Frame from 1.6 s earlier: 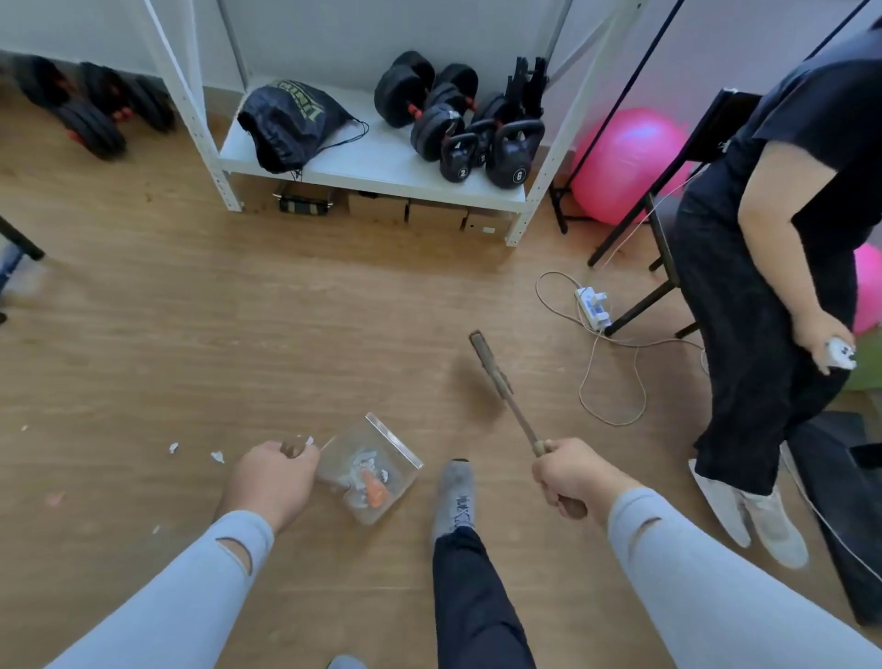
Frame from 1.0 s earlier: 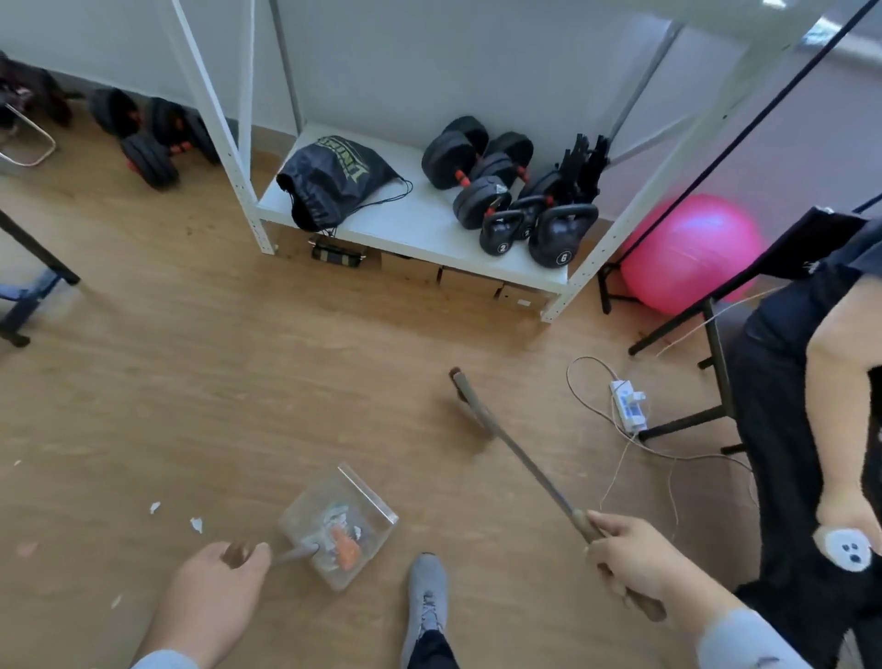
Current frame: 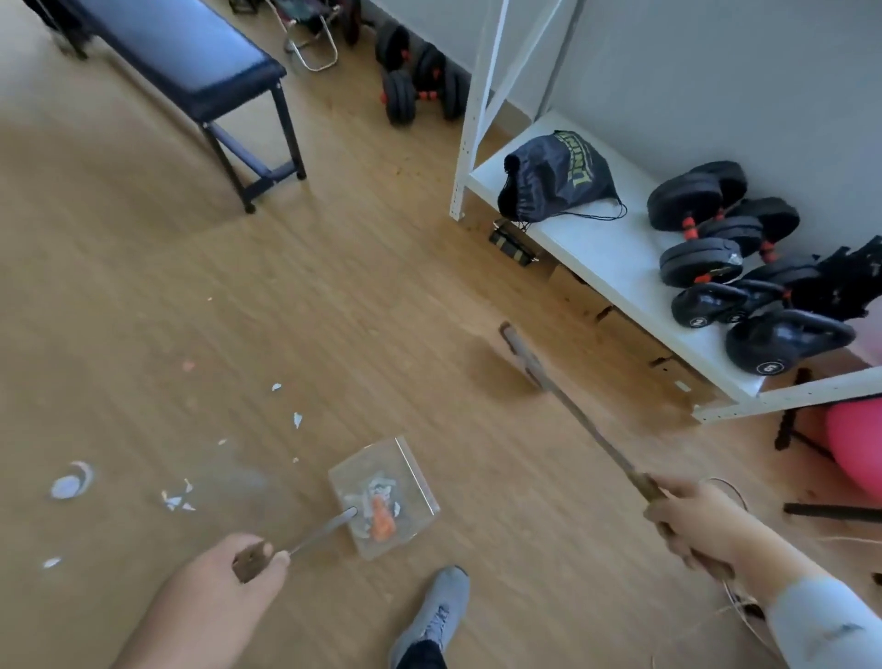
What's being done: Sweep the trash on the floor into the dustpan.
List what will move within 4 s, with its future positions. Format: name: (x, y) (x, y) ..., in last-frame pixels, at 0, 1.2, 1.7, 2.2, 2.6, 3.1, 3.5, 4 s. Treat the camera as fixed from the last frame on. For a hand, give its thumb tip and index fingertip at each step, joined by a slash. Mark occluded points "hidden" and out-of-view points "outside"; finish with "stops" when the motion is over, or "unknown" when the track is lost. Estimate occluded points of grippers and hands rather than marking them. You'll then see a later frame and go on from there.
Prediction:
long-handled broom: (579, 414) (400, 640) outside (155, 634) (122, 665) (131, 522) (151, 658) outside
clear long-handled dustpan: (378, 499) outside outside outside outside outside outside outside
white paper scrap: (296, 419) (296, 419) (296, 419) (61, 551) (27, 575) stops
left hand: (285, 566)/(281, 563) outside outside outside outside outside outside outside
right hand: (668, 532)/(641, 499) outside outside outside outside (182, 593)/(197, 585) outside outside

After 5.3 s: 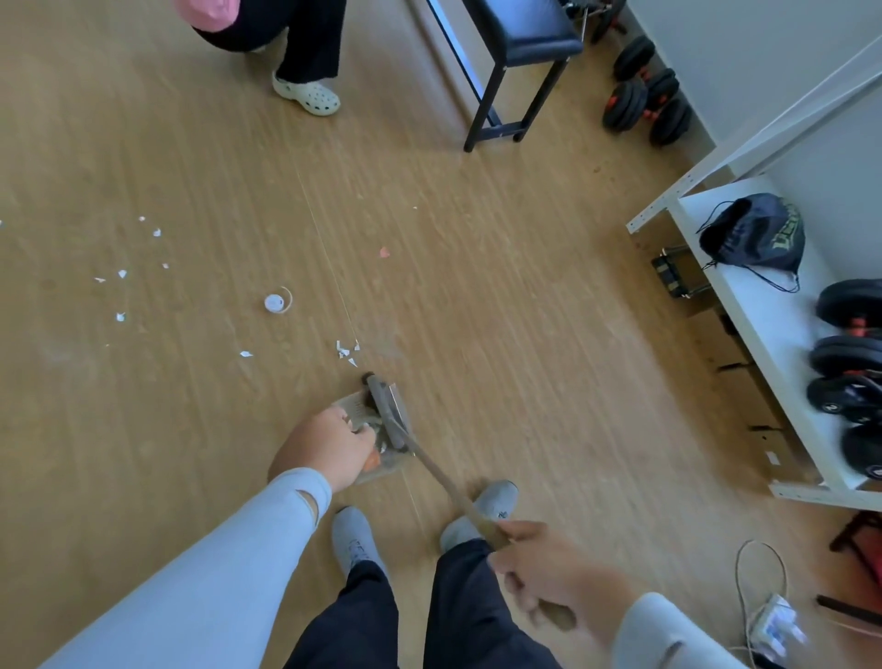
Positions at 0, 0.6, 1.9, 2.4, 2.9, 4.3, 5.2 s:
long-handled broom: (438, 475) (457, 469) (439, 490) (453, 346) (397, 279) (395, 302) (388, 350)
clear long-handled dustpan: (372, 433) (373, 434) (305, 474) (294, 425) (291, 328) (247, 303) (251, 314)
cluster of white paper scraps: (347, 352) (347, 352) (347, 352) (347, 352) (347, 352) (342, 385) (334, 395)
left hand: (361, 422)/(349, 435) (360, 425)/(347, 435) (269, 472)/(256, 491) (220, 414)/(218, 443) (223, 321)/(219, 343) (223, 284)/(217, 302) (225, 282)/(213, 297)
right hand: (505, 571)/(483, 544) (489, 549)/(476, 529) (560, 591)/(521, 568) (519, 405)/(505, 395) (480, 314)/(454, 311) (455, 374)/(446, 356) (434, 429)/(434, 403)

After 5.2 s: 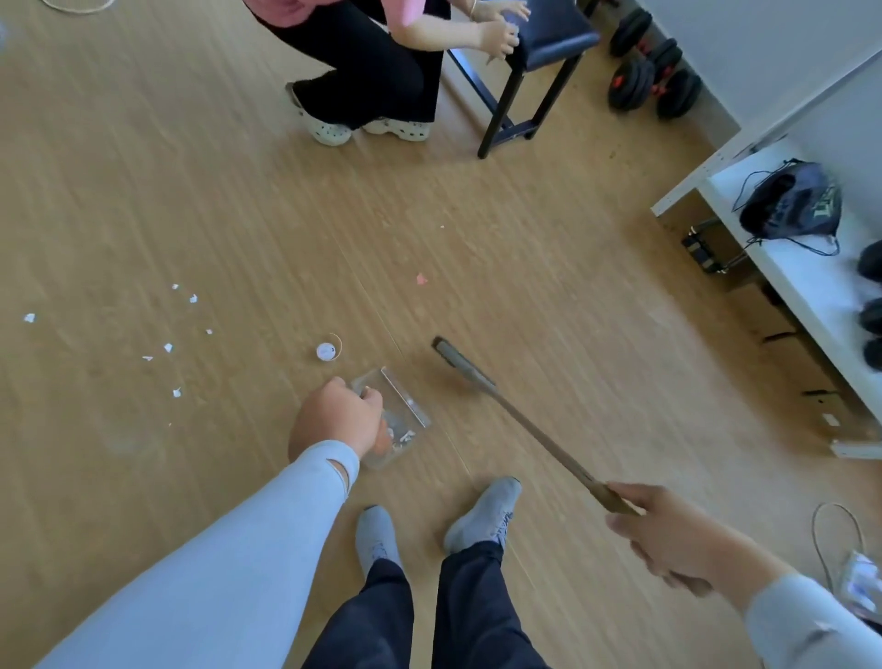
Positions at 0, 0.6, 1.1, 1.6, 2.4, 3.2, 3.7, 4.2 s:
long-handled broom: (535, 430) (502, 421) (481, 453) (543, 427) (402, 452) (322, 414) (302, 499) (290, 529)
clear long-handled dustpan: (390, 417) (390, 416) (391, 416) (380, 429) (286, 506) (199, 535) (191, 550) (189, 547)
white bottle cap with ring: (327, 350) (327, 350) (327, 350) (327, 350) (327, 350) (245, 412) hidden hidden
cluster of white paper scraps: (405, 436) (407, 436) (406, 438) (403, 444) (368, 482) (323, 488) stops
left hand: (359, 388)/(349, 406) (361, 388)/(346, 404) (361, 390)/(350, 410) (339, 419)/(326, 431) (219, 528)/(210, 551) (141, 557)/(148, 580) (137, 561)/(141, 580) (137, 551)/(132, 572)
right hand: (619, 515)/(602, 483) (609, 522)/(589, 489) (540, 546)/(521, 521) (605, 516)/(588, 497) (515, 517)/(489, 502) (402, 459)/(390, 455) (427, 508)/(402, 481) (393, 563)/(369, 551)

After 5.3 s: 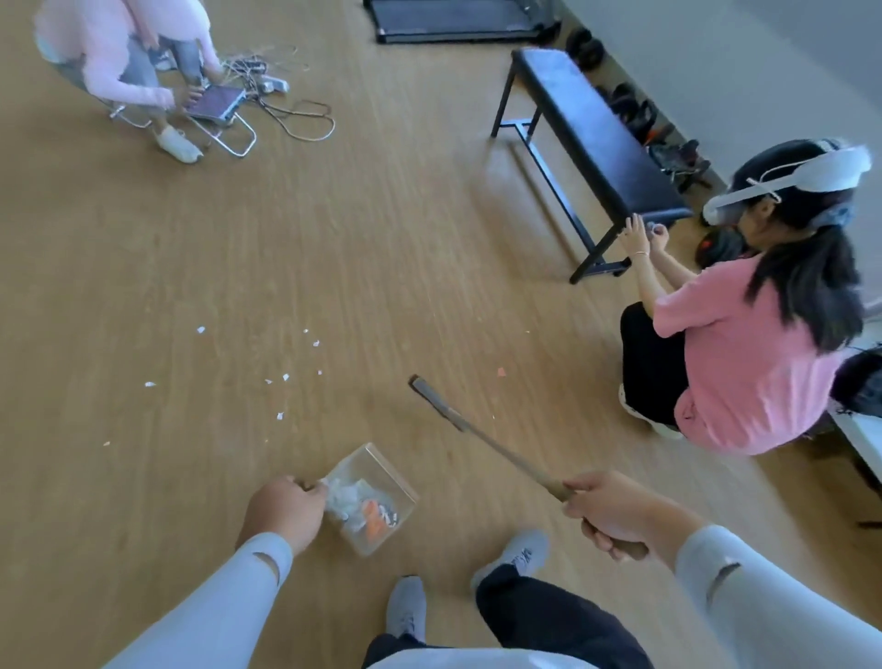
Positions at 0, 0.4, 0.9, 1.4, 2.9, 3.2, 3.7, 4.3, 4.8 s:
long-handled broom: (499, 447) (597, 360) (593, 299) (592, 335) (589, 378) (620, 382) (588, 423) (581, 422) (591, 418)
clear long-handled dustpan: (365, 499) (462, 394) (496, 347) (489, 345) (491, 368) (494, 376) (489, 404) (485, 404) (480, 401)
small orange scrap: (500, 371) (500, 371) (500, 371) hidden (526, 385) (542, 380) hidden hidden hidden
left hand: (318, 480)/(298, 497) (428, 387)/(416, 406) (471, 347)/(458, 362) (467, 338)/(460, 352) (465, 341)/(439, 345) (462, 357)/(448, 372) (461, 387)/(441, 398) stops
right hand: (577, 512)/(558, 499) (638, 414)/(621, 403) (621, 322)/(618, 332) (666, 366)/(648, 360) (692, 408)/(664, 399) (722, 431)/(697, 415) (675, 484)/(651, 477) (668, 462)/(647, 458) (689, 455)/(666, 448)

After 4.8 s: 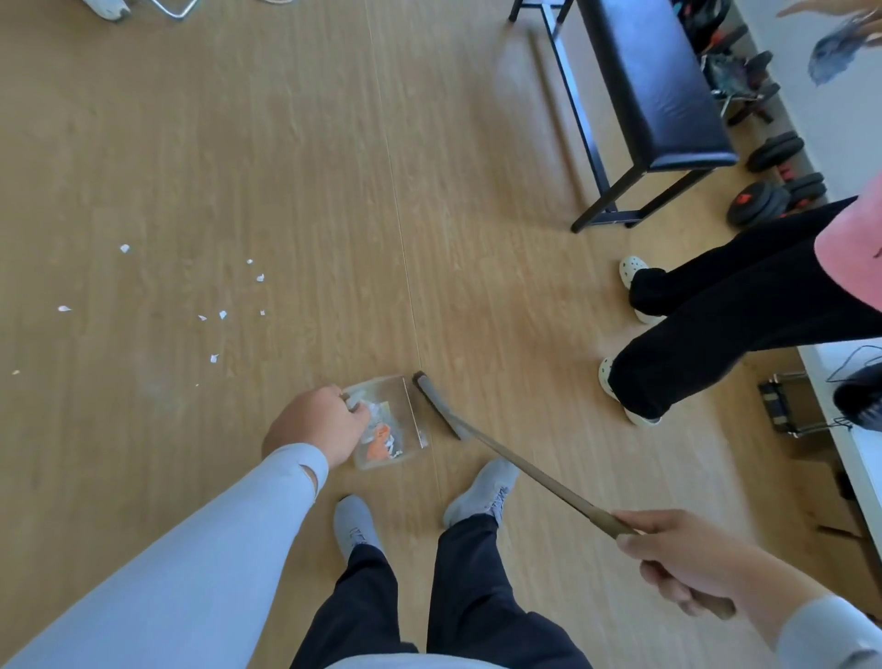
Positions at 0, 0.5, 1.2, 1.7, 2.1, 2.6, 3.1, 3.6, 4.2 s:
long-handled broom: (521, 463) (531, 449) (544, 427) (567, 438) (528, 425) (518, 425) (488, 413) (616, 325) (544, 245)
clear long-handled dustpan: (383, 421) (378, 423) (381, 423) (382, 423) (387, 421) (382, 420) (378, 424) (435, 362) (413, 223)
left hand: (355, 400)/(341, 404) (355, 400)/(337, 392) (353, 403)/(338, 402) (355, 402)/(339, 396) (357, 401)/(339, 400) (359, 398)/(340, 396) (361, 404)/(339, 424) (349, 319)/(345, 352) (328, 180)/(327, 212)
right hand: (630, 550)/(607, 522) (621, 526)/(604, 499) (662, 507)/(633, 467) (676, 521)/(657, 496) (559, 500)/(553, 497) (588, 508)/(572, 484) (588, 480)/(575, 474) (663, 367)/(667, 382) (551, 293)/(543, 290)

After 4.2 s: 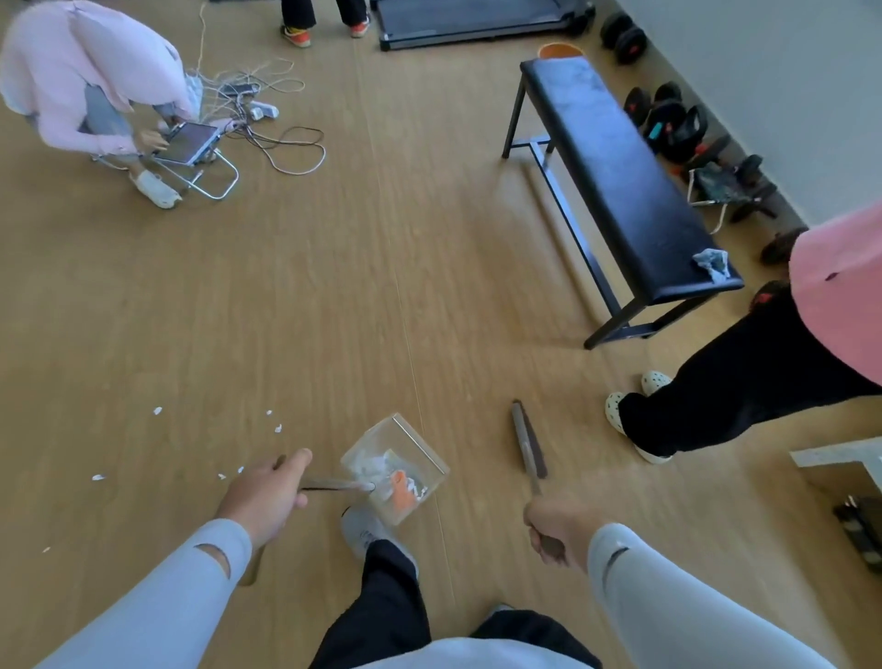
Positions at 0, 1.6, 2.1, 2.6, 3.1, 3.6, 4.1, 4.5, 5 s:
long-handled broom: (532, 469) hidden (507, 190) (480, 154) (507, 84) (432, 127) (398, 211) (403, 218) (355, 257)
clear long-handled dustpan: (390, 470) (370, 218) (364, 204) (392, 148) (392, 120) (365, 121) (310, 209) (246, 313) (160, 342)
left hand: (302, 449)/(304, 473) (304, 217)/(306, 236) (296, 185)/(298, 209) (330, 136)/(332, 155) (317, 111)/(321, 128) (301, 130)/(310, 136) (226, 231)/(243, 251) (150, 357)/(172, 384) (24, 414)/(50, 438)

